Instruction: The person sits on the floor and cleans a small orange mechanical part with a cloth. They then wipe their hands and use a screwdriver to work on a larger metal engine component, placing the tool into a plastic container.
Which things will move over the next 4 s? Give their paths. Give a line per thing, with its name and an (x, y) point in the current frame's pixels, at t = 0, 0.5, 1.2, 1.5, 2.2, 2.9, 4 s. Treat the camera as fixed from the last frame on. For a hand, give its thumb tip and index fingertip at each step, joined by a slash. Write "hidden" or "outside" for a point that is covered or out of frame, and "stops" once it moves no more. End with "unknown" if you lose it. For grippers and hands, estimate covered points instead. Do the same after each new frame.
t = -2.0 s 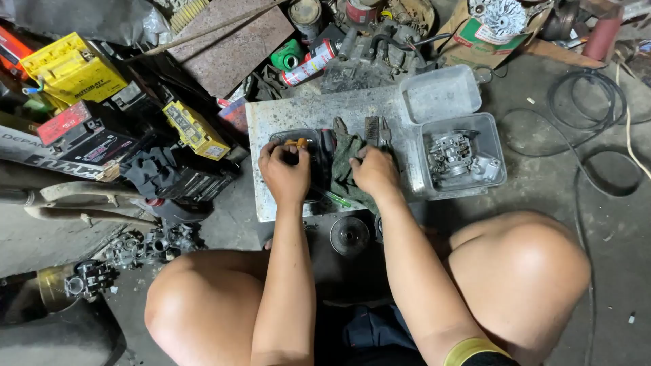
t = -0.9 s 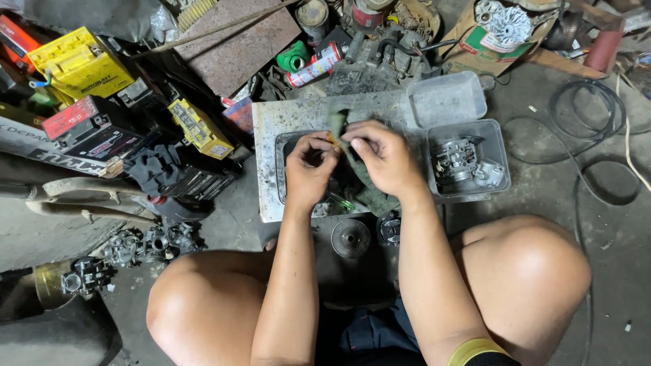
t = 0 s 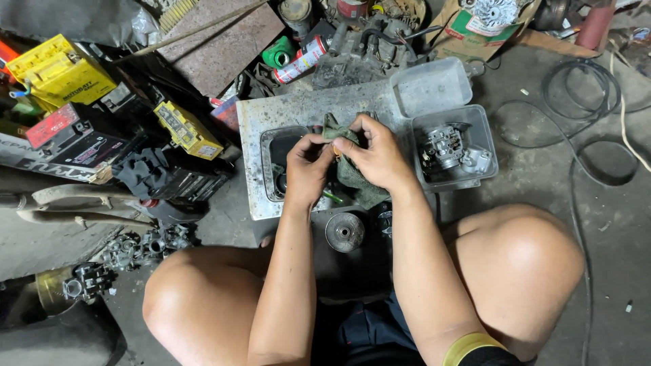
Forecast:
orange carburetor float: (336, 148) (335, 142) (324, 135) (326, 136) (335, 140) stops
left hand: (341, 143)/(335, 140) (333, 139)/(329, 135) (332, 140)/(324, 130) (337, 145)/(321, 129) (341, 153)/(327, 117) (325, 149)/(320, 116) (332, 146)/(321, 120)
right hand: (337, 140)/(348, 136) (335, 147)/(342, 127) (339, 134)/(341, 127) (333, 138)/(335, 121) (346, 131)/(345, 116) (348, 133)/(351, 130) (357, 141)/(348, 128)

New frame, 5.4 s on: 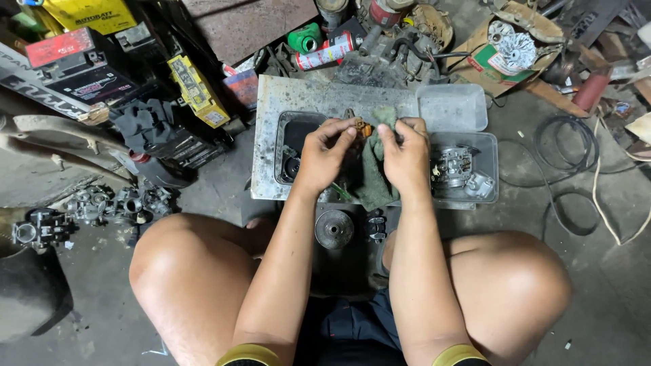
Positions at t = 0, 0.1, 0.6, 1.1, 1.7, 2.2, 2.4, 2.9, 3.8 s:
orange carburetor float: (363, 130) (362, 128) (357, 133) (358, 135) (364, 134) (358, 129) (359, 131) (365, 132) (378, 125)
left hand: (355, 131)/(357, 121) (354, 132)/(356, 121) (360, 140)/(363, 129) (364, 138)/(365, 126) (367, 141)/(366, 127) (346, 129)/(357, 117) (346, 130)/(359, 120) (352, 131)/(361, 119) (373, 139)/(378, 130)
right hand: (381, 128)/(384, 135) (377, 130)/(378, 130) (372, 137)/(390, 119) (372, 137)/(380, 122) (379, 140)/(380, 124) (377, 136)/(380, 123) (377, 139)/(379, 126) (381, 137)/(383, 126) (387, 136)/(391, 115)

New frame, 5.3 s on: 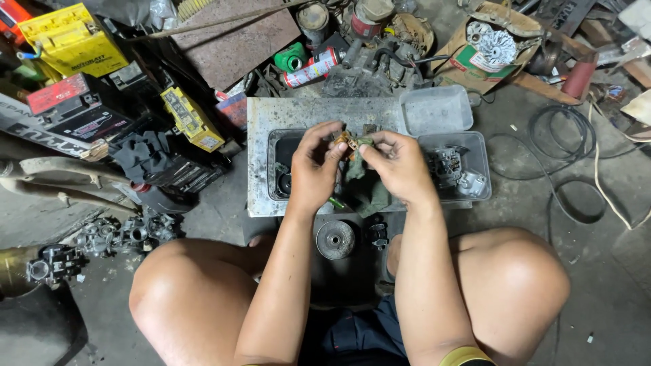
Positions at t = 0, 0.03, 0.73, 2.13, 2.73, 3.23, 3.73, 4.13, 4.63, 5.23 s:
orange carburetor float: (345, 142) (343, 142) (340, 135) (349, 150) (349, 149) (343, 138) (345, 141) (350, 143) (353, 146) (361, 149)
left hand: (343, 144)/(342, 127) (343, 145)/(339, 126) (352, 148)/(333, 122) (345, 144)/(349, 136) (344, 146)/(349, 136) (347, 148)/(339, 125) (354, 152)/(344, 132) (358, 152)/(350, 135) (359, 152)/(353, 136) (363, 152)/(366, 141)
right hand: (364, 150)/(363, 144) (363, 150)/(362, 143) (357, 147)/(358, 137) (359, 149)/(365, 139) (359, 149)/(364, 139) (380, 135)/(378, 128) (365, 140)/(358, 133) (358, 146)/(368, 133) (358, 149)/(367, 138) (368, 152)/(371, 136)

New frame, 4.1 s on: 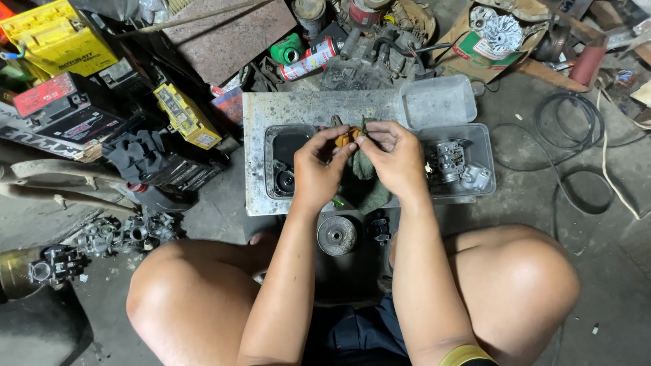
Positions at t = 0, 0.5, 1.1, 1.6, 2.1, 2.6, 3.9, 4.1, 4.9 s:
dirty green cloth: (366, 173) (366, 177) (367, 177) (366, 177) (372, 167) (368, 172) (358, 166) (361, 168) (360, 160)
left hand: (356, 146)/(347, 129) (356, 147)/(350, 130) (360, 148)/(363, 136) (358, 147)/(362, 134) (357, 145)/(363, 132) (336, 137)/(345, 123) (341, 138)/(343, 127) (342, 140)/(341, 123) (334, 134)/(321, 114)
right hand: (356, 140)/(366, 126) (356, 143)/(365, 130) (367, 145)/(370, 129) (367, 145)/(367, 130) (381, 134)/(378, 122) (368, 147)/(372, 131) (357, 130)/(354, 136) (358, 133)/(354, 146) (379, 129)/(370, 133)

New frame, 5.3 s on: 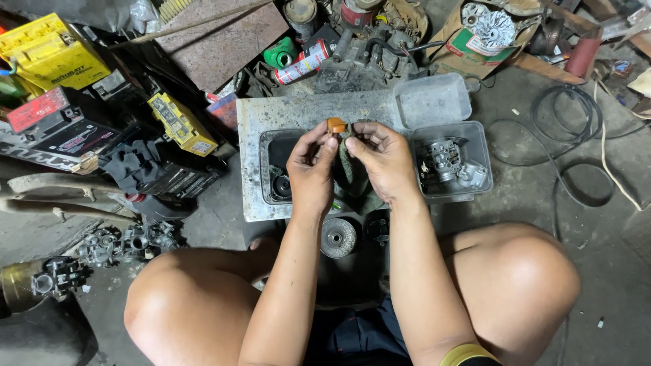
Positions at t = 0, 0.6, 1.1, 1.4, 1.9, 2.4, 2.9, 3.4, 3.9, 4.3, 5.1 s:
orange carburetor float: (336, 130) (330, 136) (334, 142) (350, 153) (351, 153) (352, 155) (359, 161) (357, 158) (354, 153) (355, 153) (388, 132)
dirty green cloth: (349, 168) (345, 171) (350, 171) (357, 173) (359, 177) (368, 180) (371, 180) (369, 176) (370, 177) (370, 180) (366, 171)
left hand: (334, 141)/(322, 124) (321, 132)/(317, 123) (329, 143)/(322, 123) (355, 161)/(338, 128) (358, 165)/(339, 129) (359, 173)/(341, 128) (365, 169)/(351, 118) (362, 171)/(348, 119) (361, 165)/(332, 115) (363, 167)/(334, 114) (354, 156)/(353, 156)
right hand: (349, 141)/(352, 129) (338, 152)/(338, 146) (344, 143)/(351, 129) (347, 150)/(361, 136) (356, 146)/(362, 138) (366, 140)/(367, 146) (362, 139)/(372, 147) (372, 135)/(367, 141) (363, 136)/(359, 129) (356, 146)/(356, 131) (387, 127)/(375, 121)

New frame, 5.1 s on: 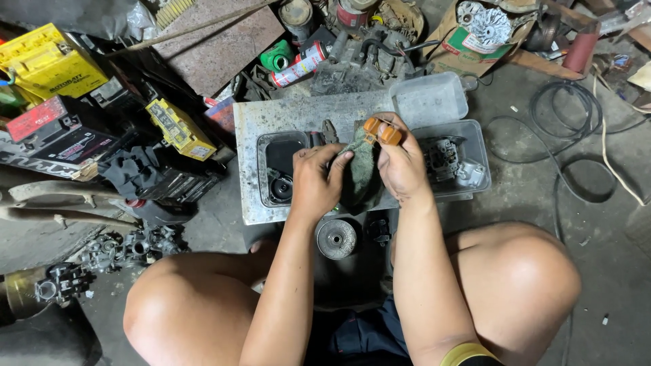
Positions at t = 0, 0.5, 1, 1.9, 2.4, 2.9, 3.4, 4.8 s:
orange carburetor float: (382, 130) (397, 123) (383, 135) (366, 143) (354, 155) (354, 158) (355, 164) (364, 146)
dirty green cloth: (361, 170) (365, 163) (367, 170) (355, 174) (353, 180) (354, 182) (352, 186) (351, 171)
left hand: (349, 155)/(349, 155) (327, 144)/(335, 169) (359, 163)/(352, 137) (339, 153)/(340, 146) (341, 154)/(337, 148) (339, 158)/(340, 155) (336, 154)/(338, 159) (345, 161)/(337, 147)
right hand: (382, 125)/(370, 120) (399, 118)/(391, 109) (381, 126)/(369, 123) (360, 142)/(355, 131) (353, 150)/(348, 140) (354, 152)/(347, 142) (348, 158)/(343, 148) (359, 147)/(358, 133)

